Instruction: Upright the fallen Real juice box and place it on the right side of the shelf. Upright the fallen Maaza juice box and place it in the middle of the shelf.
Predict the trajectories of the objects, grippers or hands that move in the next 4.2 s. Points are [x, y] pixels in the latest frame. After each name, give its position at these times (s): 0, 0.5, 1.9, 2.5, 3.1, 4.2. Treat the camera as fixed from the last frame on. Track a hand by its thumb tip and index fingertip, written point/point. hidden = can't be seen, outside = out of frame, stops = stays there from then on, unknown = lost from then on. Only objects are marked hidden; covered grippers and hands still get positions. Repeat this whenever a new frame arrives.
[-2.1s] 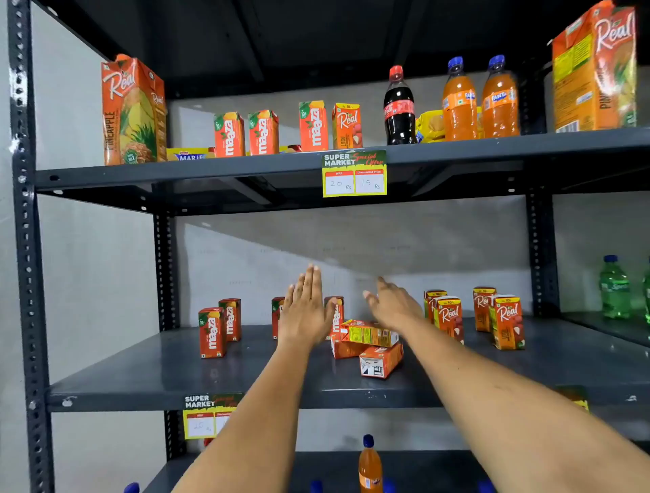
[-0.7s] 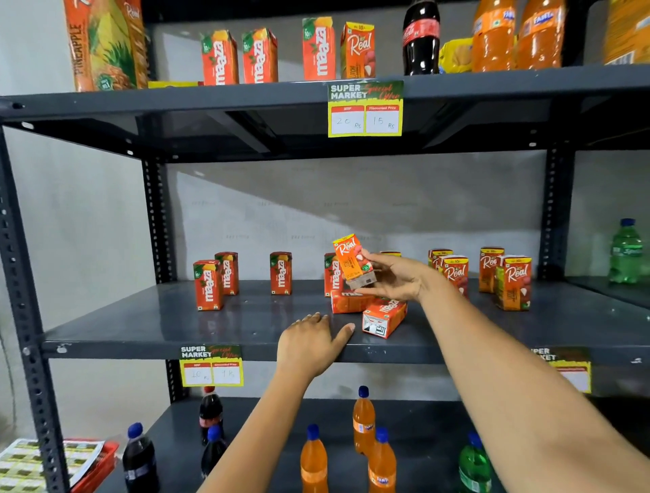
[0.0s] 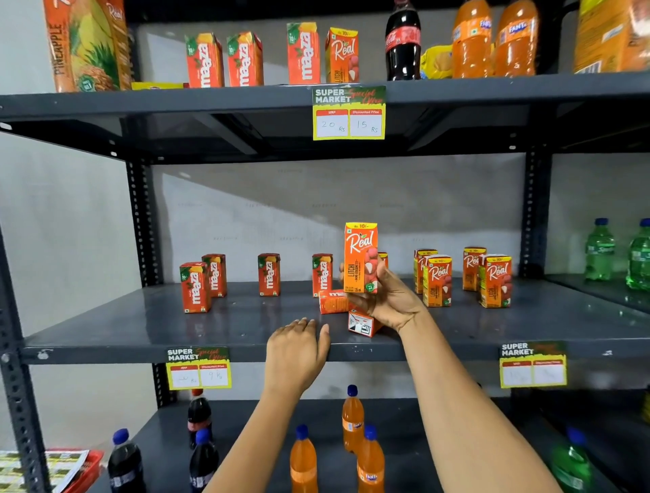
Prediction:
Real litchi juice box: [361, 257] [387, 260] [384, 278] stops
red Maaza juice box: [365, 321] [365, 321] [355, 305] [349, 280] [301, 266] [265, 286]
left hand: [323, 324]/[314, 336] [323, 327]/[312, 340] [324, 328]/[313, 343] [327, 359]/[316, 325] [284, 356]/[281, 327] [327, 355]/[317, 313]
right hand: [372, 262]/[349, 252] [392, 265]/[393, 251] [362, 297]/[366, 297] [361, 277]/[360, 267] [313, 267]/[312, 259] [347, 315]/[353, 303]

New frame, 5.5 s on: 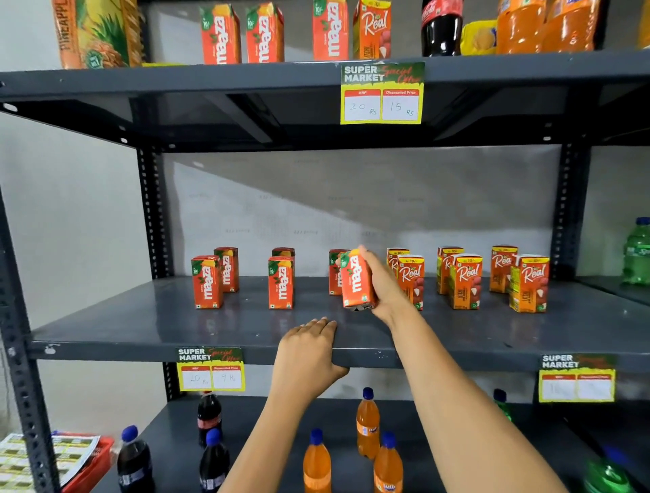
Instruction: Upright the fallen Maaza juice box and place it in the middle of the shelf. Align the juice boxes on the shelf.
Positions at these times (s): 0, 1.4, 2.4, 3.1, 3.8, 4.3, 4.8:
red Maaza juice box: [355, 280] [336, 281] stops
left hand: [348, 359]/[336, 317] [288, 300]/[258, 294] [290, 303]/[265, 299] [287, 304]/[266, 300] [382, 322]/[362, 315] [430, 306]/[387, 296] [417, 304]/[391, 298]
right hand: [357, 250]/[351, 263] [320, 306]/[353, 295] [324, 305]/[352, 295] [322, 305]/[352, 296] [415, 313]/[430, 307] [449, 303]/[485, 300] [452, 303]/[480, 298]

